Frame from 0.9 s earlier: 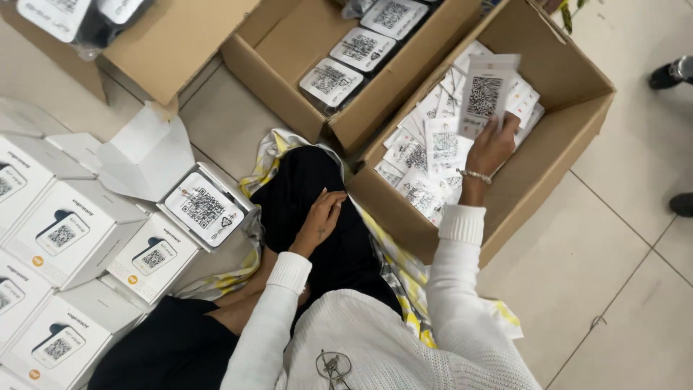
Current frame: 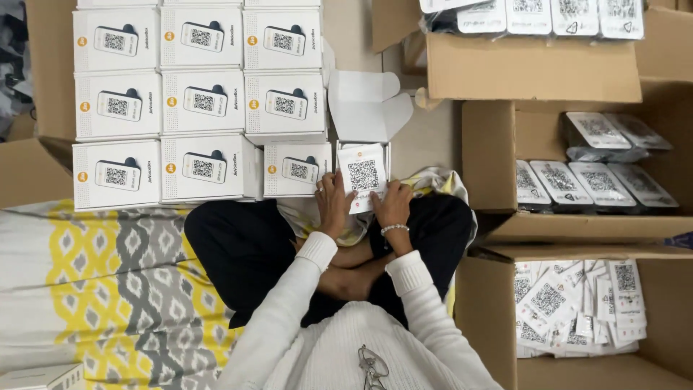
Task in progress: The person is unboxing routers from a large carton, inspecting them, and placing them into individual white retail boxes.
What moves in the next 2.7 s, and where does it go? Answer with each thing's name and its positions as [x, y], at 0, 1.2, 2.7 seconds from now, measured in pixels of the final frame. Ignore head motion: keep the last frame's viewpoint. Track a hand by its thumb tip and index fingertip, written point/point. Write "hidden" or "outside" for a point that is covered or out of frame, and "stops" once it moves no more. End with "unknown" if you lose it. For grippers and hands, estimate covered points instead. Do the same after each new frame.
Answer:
white retail box with flip lid: [363, 160] [371, 161] [378, 156]
left hand: [356, 191]/[338, 168] [359, 185]/[313, 152] [359, 181]/[348, 164]
right hand: [373, 191]/[391, 182] [405, 159]/[408, 157] [419, 169]/[420, 142]

